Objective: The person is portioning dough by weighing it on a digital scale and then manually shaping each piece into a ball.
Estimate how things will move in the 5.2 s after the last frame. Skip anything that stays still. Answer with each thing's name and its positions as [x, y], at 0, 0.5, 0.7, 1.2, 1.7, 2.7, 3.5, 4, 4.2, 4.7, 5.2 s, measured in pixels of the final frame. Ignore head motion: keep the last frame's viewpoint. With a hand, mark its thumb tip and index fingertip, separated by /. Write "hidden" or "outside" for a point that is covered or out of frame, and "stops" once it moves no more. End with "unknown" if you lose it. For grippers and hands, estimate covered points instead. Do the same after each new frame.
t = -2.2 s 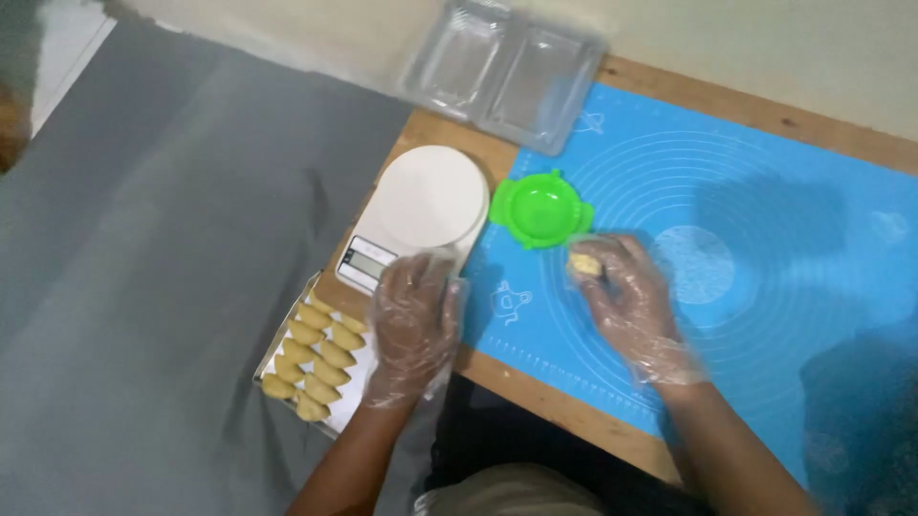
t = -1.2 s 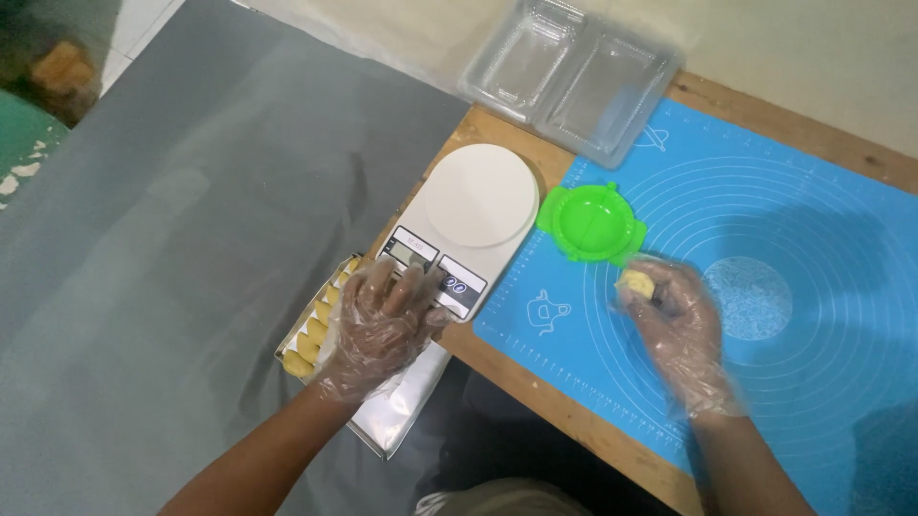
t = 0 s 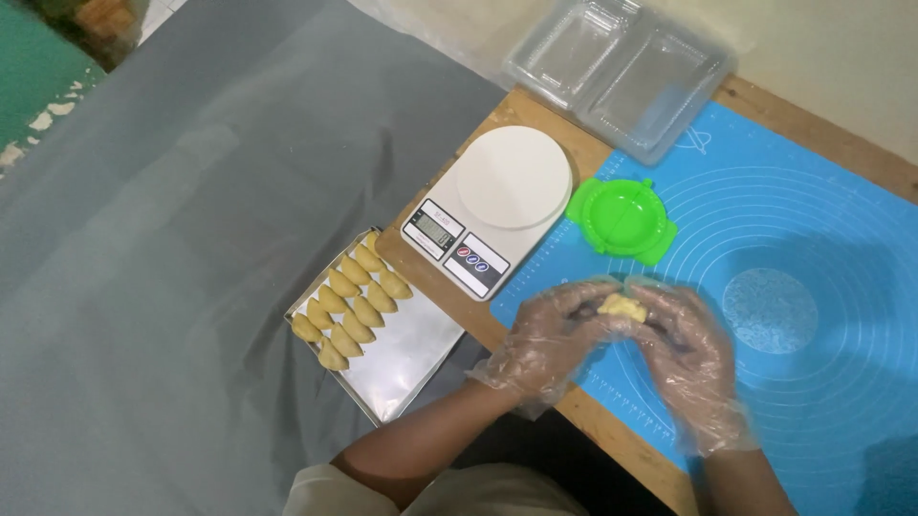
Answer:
pale yellow dough piece: [621, 307] [529, 223] [517, 188] [507, 178] [507, 178] [513, 179] [629, 311] [628, 317] [625, 316] [638, 318] [620, 305]
left hand: [627, 323]/[619, 288] [536, 229]/[540, 219] [508, 190]/[508, 190] [467, 95]/[453, 91] [447, 102]/[447, 88] [483, 183]/[508, 165] [642, 323]/[638, 293] [634, 308]/[638, 293] [634, 319]/[637, 304] [626, 323]/[634, 316] [628, 334]/[628, 296]
right hand: [625, 330]/[640, 289] [679, 296]/[695, 281] [698, 291]/[705, 282] [708, 288]/[717, 281] [710, 287]/[715, 281] [708, 286]/[715, 279] [632, 325]/[639, 301] [641, 320]/[642, 303] [633, 323]/[635, 309] [641, 316]/[658, 301] [660, 307]/[658, 294]

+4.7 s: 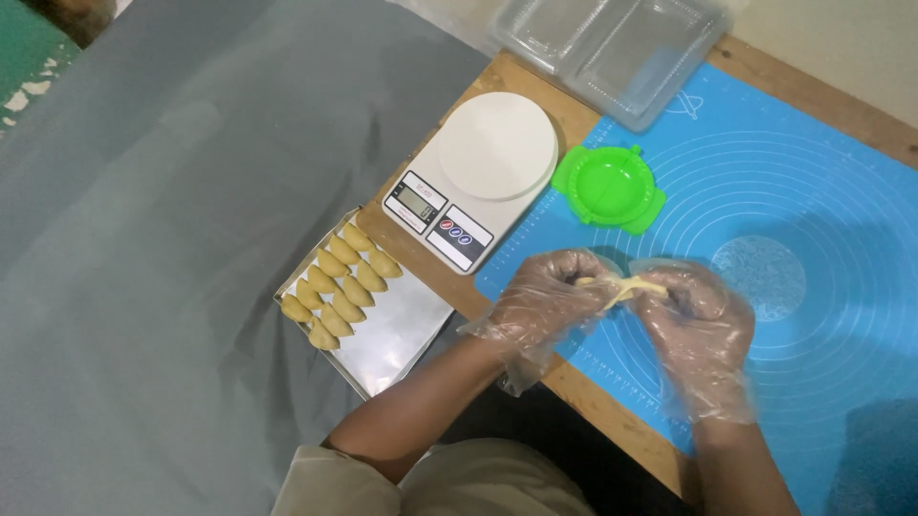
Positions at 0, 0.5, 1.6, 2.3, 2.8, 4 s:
pale yellow dough piece: [621, 288] [603, 275] [504, 131] [479, 116] [487, 129] [506, 129]
left hand: [610, 293]/[618, 286] [611, 305]/[612, 266] [522, 153]/[532, 113] [500, 149]/[486, 116] [516, 154]/[497, 110] [474, 62]/[473, 40]
right hand: [626, 287]/[642, 270] [644, 276]/[642, 264] [730, 249]/[737, 243] [721, 258]/[724, 254] [714, 258]/[730, 251] [740, 241]/[739, 246]

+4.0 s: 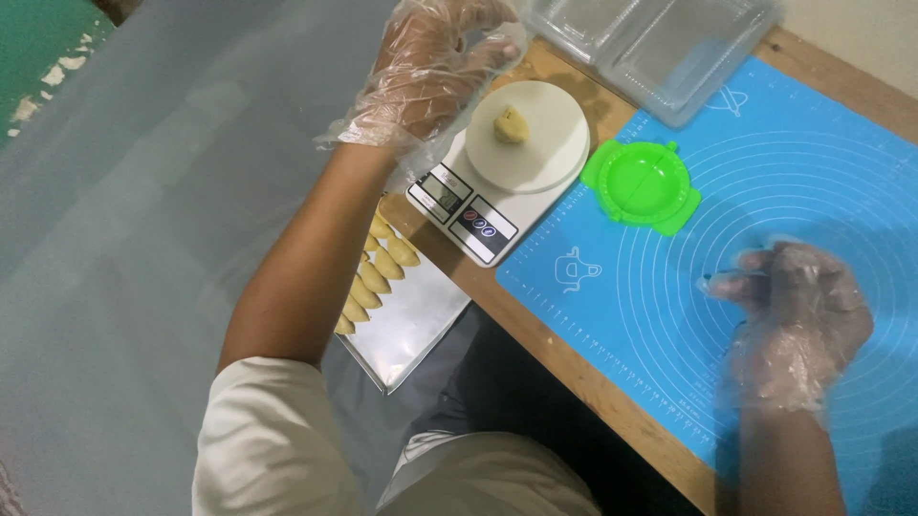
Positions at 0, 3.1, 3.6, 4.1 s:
left hand: [510, 42]/[510, 19] outside outside [494, 119]/[497, 108]
right hand: [780, 241]/[778, 247] outside unknown

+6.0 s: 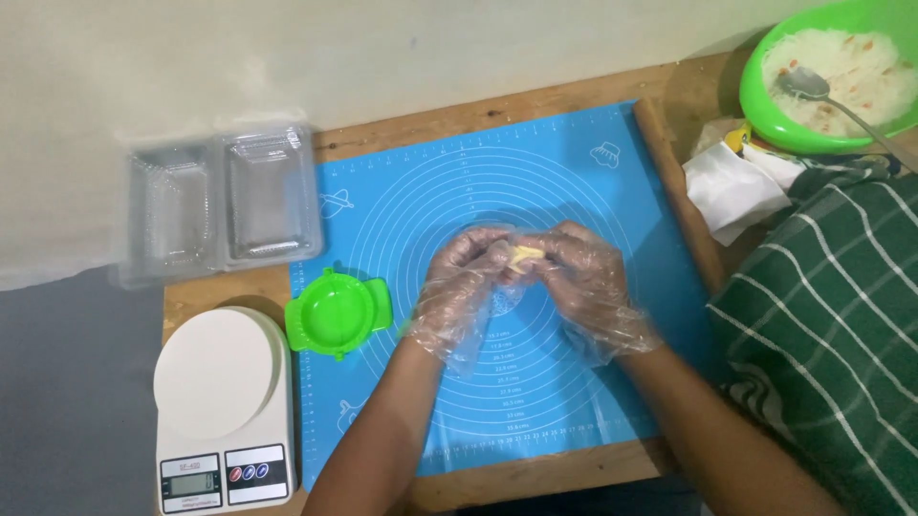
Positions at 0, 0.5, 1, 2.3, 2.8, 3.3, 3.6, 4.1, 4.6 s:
pale yellow dough piece: [525, 257] [520, 260] [519, 258] [514, 262] [514, 264] [497, 256] [458, 256] [424, 250] [432, 258]
left hand: [523, 247]/[513, 231] [530, 263]/[521, 239] [521, 256]/[513, 247] [514, 249]/[510, 252] [499, 235]/[511, 239] [486, 235]/[506, 229] [454, 218]/[466, 213] [470, 220]/[447, 206] [420, 211]/[447, 207]
right hand: [526, 262]/[518, 238] [527, 256]/[527, 240] [519, 265]/[528, 246] [516, 265]/[521, 251] [511, 271]/[518, 245] [498, 284]/[501, 243] [446, 356]/[478, 329] [440, 356]/[458, 327] [444, 347]/[440, 325]

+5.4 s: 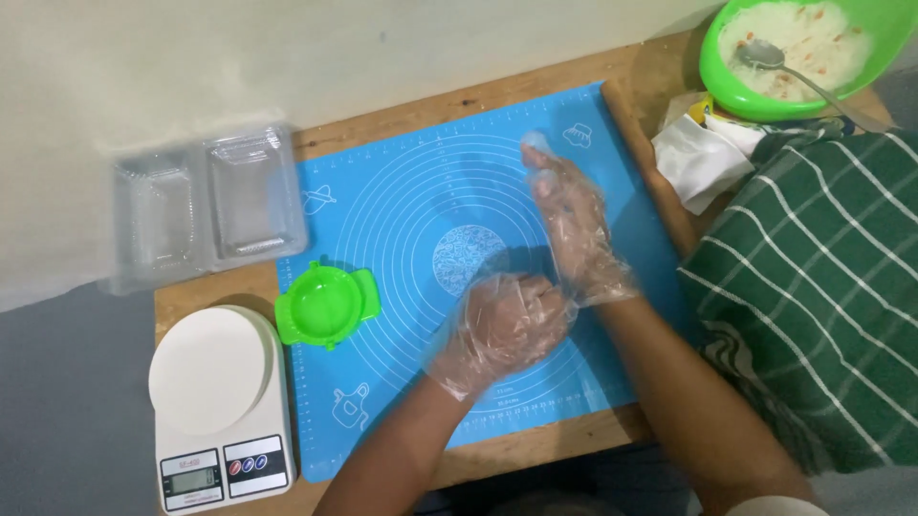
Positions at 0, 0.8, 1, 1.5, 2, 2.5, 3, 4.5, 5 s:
pale yellow dough piece: hidden hidden hidden hidden [489, 241] [507, 237] stops
left hand: [559, 298]/[549, 306] [584, 299]/[602, 293] [609, 326]/[581, 286] [564, 285]/[572, 292] [481, 236]/[475, 203] [502, 233]/[505, 223] [507, 228]/[502, 212] stops
right hand: [540, 166]/[531, 143] [521, 199]/[541, 125] [587, 178]/[599, 96] [645, 130]/[639, 57] [495, 254]/[491, 222] [506, 235]/[504, 222] [510, 239]/[504, 225] [507, 241]/[507, 220] [502, 241]/[502, 216]

